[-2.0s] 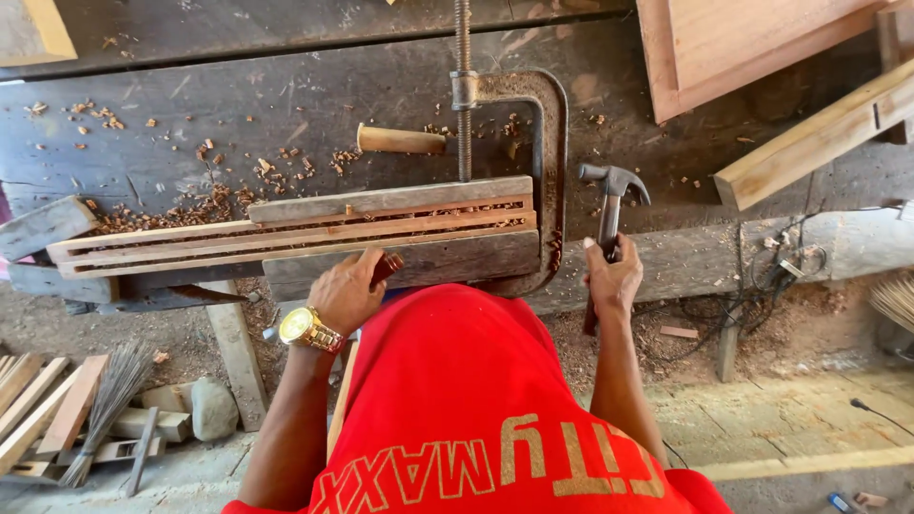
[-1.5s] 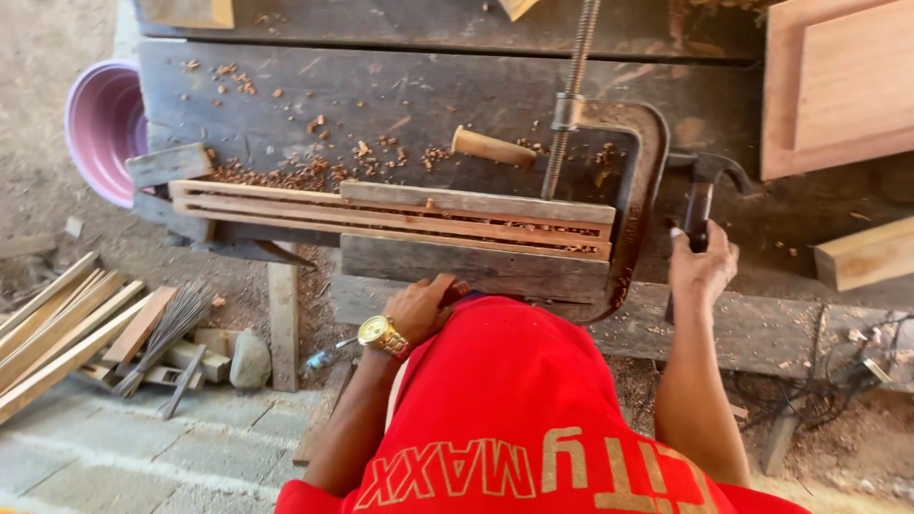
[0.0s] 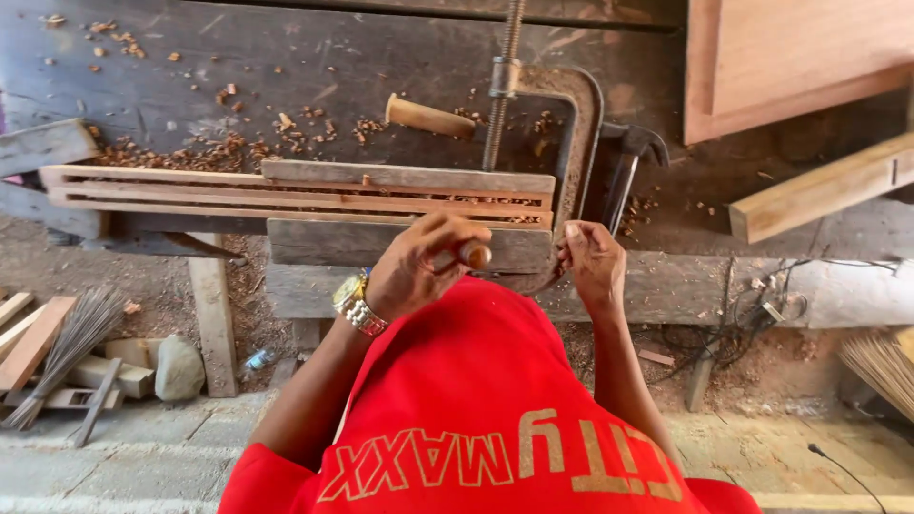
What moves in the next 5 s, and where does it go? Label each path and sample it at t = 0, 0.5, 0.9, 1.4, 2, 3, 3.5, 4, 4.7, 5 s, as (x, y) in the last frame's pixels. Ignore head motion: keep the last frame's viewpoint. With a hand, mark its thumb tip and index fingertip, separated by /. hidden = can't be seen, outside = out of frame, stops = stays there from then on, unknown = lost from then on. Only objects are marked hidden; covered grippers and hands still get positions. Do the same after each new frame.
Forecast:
chisel with reddish-brown handle: (454, 257) (553, 260) (549, 262) (538, 259) (585, 270) (615, 263) (611, 267) (631, 275) (613, 258) (611, 265)
left hand: (470, 268)/(487, 240) (574, 297)/(590, 276) (553, 295)/(579, 259) (545, 293)/(567, 264) (599, 288)/(598, 271) (635, 285)/(640, 264) (630, 277)/(632, 264) (651, 263)/(633, 264) (636, 274)/(633, 262) (642, 278)/(637, 266)
right hand: (572, 230)/(568, 228) (569, 299)/(594, 287) (555, 290)/(581, 272) (540, 290)/(564, 277) (599, 281)/(614, 276) (634, 282)/(653, 266) (631, 280)/(650, 262) (668, 273)/(661, 266) (654, 273)/(652, 266) (659, 281)/(658, 273)

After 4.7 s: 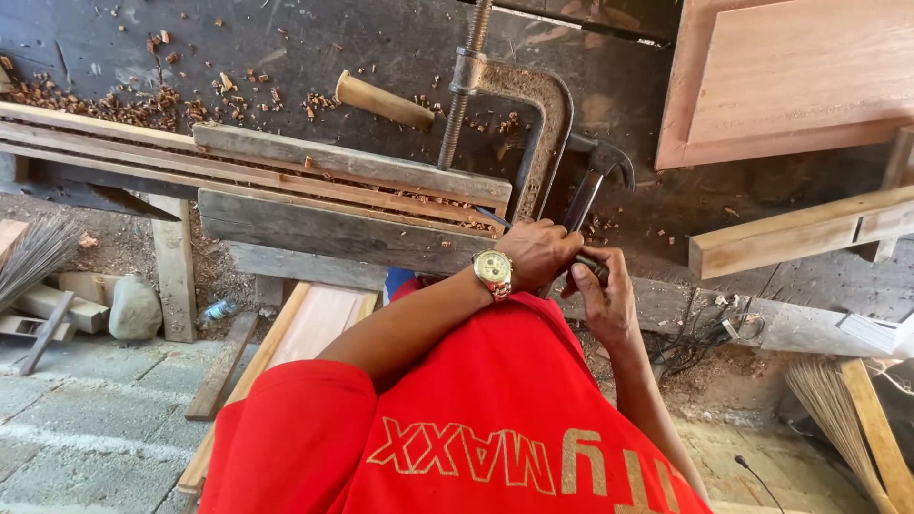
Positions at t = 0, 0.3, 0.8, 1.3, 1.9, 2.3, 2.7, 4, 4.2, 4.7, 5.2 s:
claw hammer with dark handle: (580, 207) (580, 207) (580, 207) (580, 207) (578, 201) (612, 231) (598, 283) (587, 282) (621, 286) (626, 283) (636, 284)
chisel with reddish-brown handle: (544, 243) (540, 251) (543, 232) (503, 238) (542, 245) (538, 230) (523, 219) (460, 226) (462, 254) (147, 275) (560, 282)
left hand: (569, 262)/(568, 248) (572, 268)/(569, 254) (568, 249)/(564, 230) (536, 262)/(533, 247) (578, 268)/(579, 246) (576, 248)/(572, 228) (570, 234)/(565, 213) (500, 218)/(493, 220) (512, 249)/(516, 226) (219, 228)/(161, 223) (587, 295)/(601, 286)
right hand: (577, 266)/(583, 256) (581, 276)/(586, 265) (581, 240)/(581, 233) (533, 272)/(543, 254) (568, 223)/(596, 204) (597, 238)/(623, 223) (576, 288)/(592, 269) (562, 292)/(579, 264) (593, 287)/(619, 258) (605, 286)/(629, 259) (614, 285)/(632, 286)

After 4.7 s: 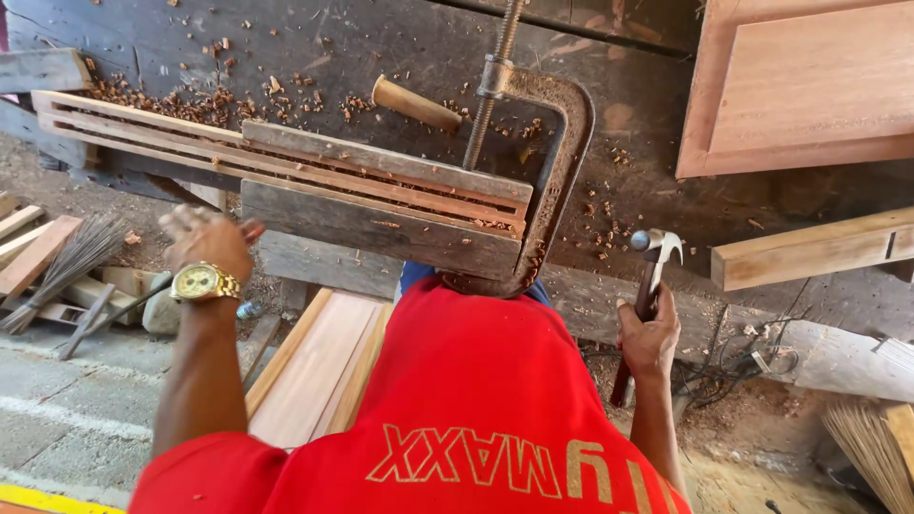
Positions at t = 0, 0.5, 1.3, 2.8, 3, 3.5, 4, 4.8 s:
claw hammer with dark handle: (646, 300) (658, 303) (532, 375) (503, 383) (510, 378) (515, 379) (528, 400) (504, 322)
chisel with reddish-brown handle: (193, 271) (578, 287) (489, 189) (316, 197) (180, 138) (409, 237) (451, 243) (463, 228)
left hand: (259, 232)/(209, 225) (604, 300)/(618, 291) (514, 227)/(498, 216) (365, 216)/(342, 211) (229, 155)/(204, 153) (449, 279)/(454, 268) (488, 285)/(494, 255) (502, 230)/(499, 227)
right hand: (624, 300)/(648, 275) (633, 298)/(651, 300) (514, 357)/(536, 357) (493, 359)/(517, 360) (495, 360)/(519, 360) (490, 359)/(521, 357) (513, 378)/(541, 369) (479, 308)/(511, 292)

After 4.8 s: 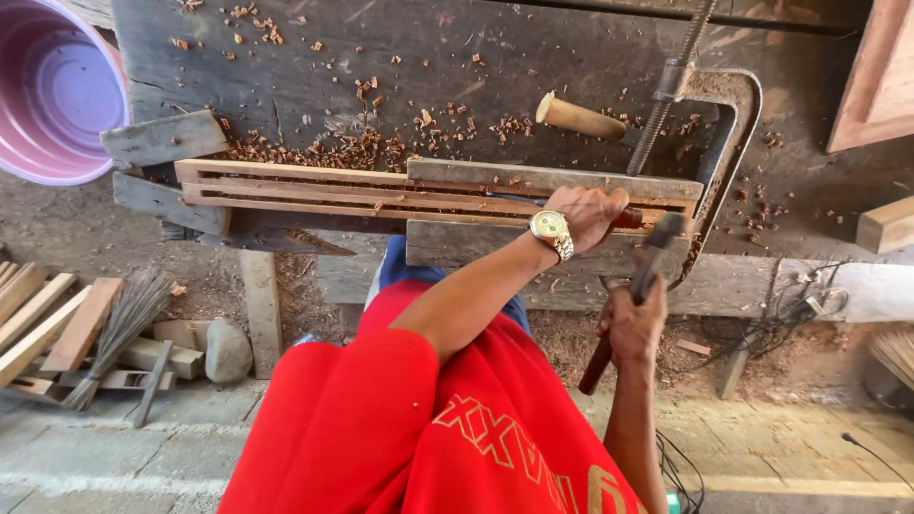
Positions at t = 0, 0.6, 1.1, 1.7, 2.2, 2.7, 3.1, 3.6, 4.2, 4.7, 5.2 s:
claw hammer with dark handle: (636, 293) (624, 288) (624, 284) (587, 290) (574, 286) (598, 285) (593, 284) (552, 287) (550, 289) (561, 272) (541, 277)
chisel with reddish-brown handle: (567, 208) (568, 208) (518, 205) (511, 213) (508, 212) (503, 209) (508, 210) (472, 210) (475, 217) (438, 202) (440, 210)
left hand: (614, 207)/(606, 204) (610, 206)/(599, 206) (568, 208)/(572, 204) (564, 214)/(554, 205) (554, 212)/(555, 205) (548, 209)/(551, 203) (549, 210)/(548, 206) (521, 218)/(517, 209) (518, 210)/(522, 205) (482, 216)/(487, 212) (483, 220)/(477, 212)
right hand: (612, 283)/(635, 264) (606, 290)/(628, 256) (598, 282)/(626, 251) (568, 291)/(589, 257) (555, 295)/(569, 257) (574, 289)/(599, 252) (569, 287)/(593, 253) (536, 290)/(550, 246) (530, 293)/(555, 257) (533, 277)/(557, 238) (528, 284)/(534, 261)

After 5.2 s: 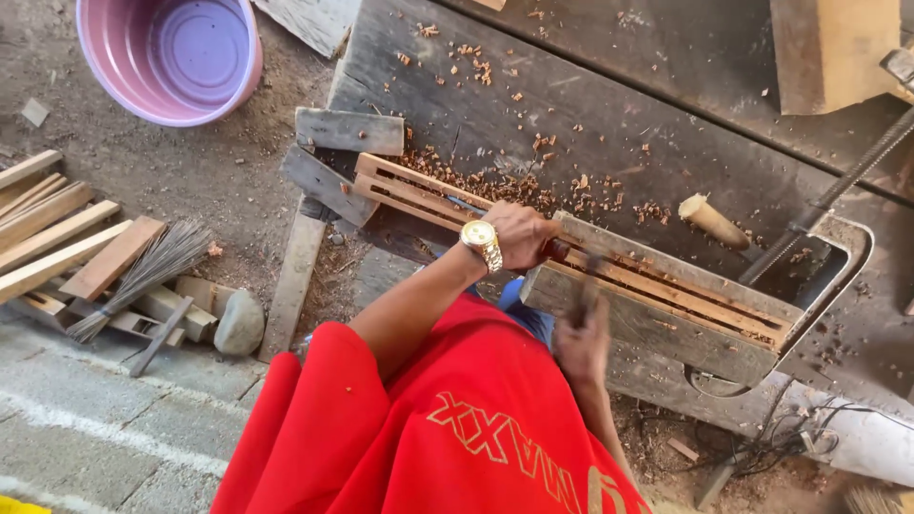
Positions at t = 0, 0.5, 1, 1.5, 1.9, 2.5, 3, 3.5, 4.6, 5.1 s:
claw hammer with dark handle: (581, 311) (572, 294) (600, 314) (587, 315) (561, 304) (513, 297) (490, 276) (497, 269) (545, 308) (612, 361)
chisel with reddish-brown handle: (507, 226) (499, 223) (488, 209) (479, 208) (477, 213) (459, 214) (437, 202) (439, 197) (375, 193) (341, 216)
left hand: (546, 245)/(542, 237) (542, 240)/(542, 229) (532, 238)/(532, 229) (523, 231)/(529, 223) (516, 221)/(514, 213) (497, 221)/(502, 221) (471, 217)/(477, 204) (482, 213)/(489, 198) (416, 205)/(431, 176) (378, 206)/(363, 144)
right hand: (568, 314)/(578, 294) (556, 296)/(573, 272) (578, 303)/(593, 302) (567, 300)/(584, 297) (530, 293)/(546, 290) (494, 288)/(505, 282) (474, 277)/(486, 271) (487, 281)/(491, 269) (520, 297)/(536, 295) (586, 346)/(603, 345)

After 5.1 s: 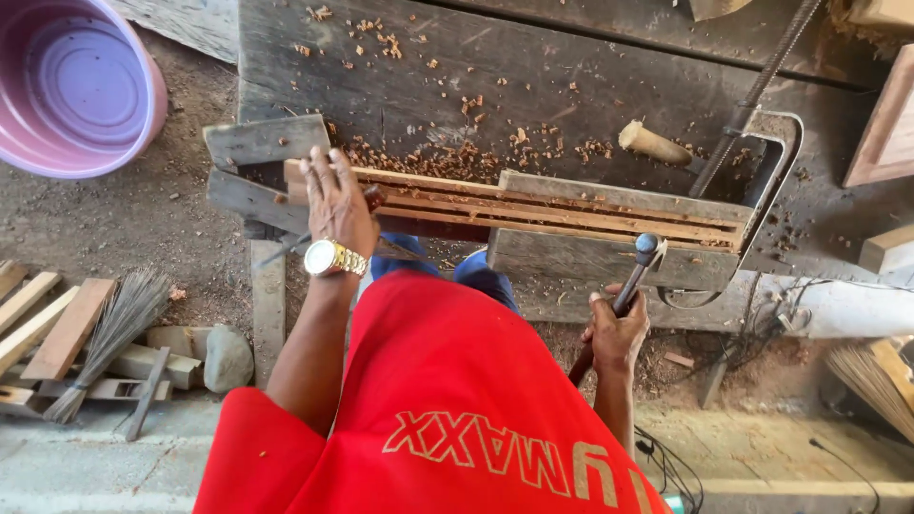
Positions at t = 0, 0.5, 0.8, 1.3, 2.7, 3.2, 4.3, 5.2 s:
claw hammer with dark handle: (621, 301) (668, 314) (693, 308) (727, 288) (794, 240) (768, 186) (785, 154) (785, 166)
chisel with reddish-brown handle: (323, 228) (355, 239) (297, 289) (217, 278) (646, 223) (624, 130) (644, 76) (644, 76)
left hand: (357, 209)/(326, 148) (380, 227)/(380, 179) (329, 247)/(282, 214) (237, 216)/(172, 203) (664, 210)/(665, 180) (657, 148)/(662, 137) (602, 251)/(576, 248) (592, 272)/(566, 274)
right hand: (594, 294)/(610, 289) (648, 314)/(659, 306) (669, 310)/(680, 303) (701, 290)/(714, 282) (771, 245)/(781, 237) (748, 194)/(768, 172) (764, 165)/(802, 148) (804, 214)/(834, 191)

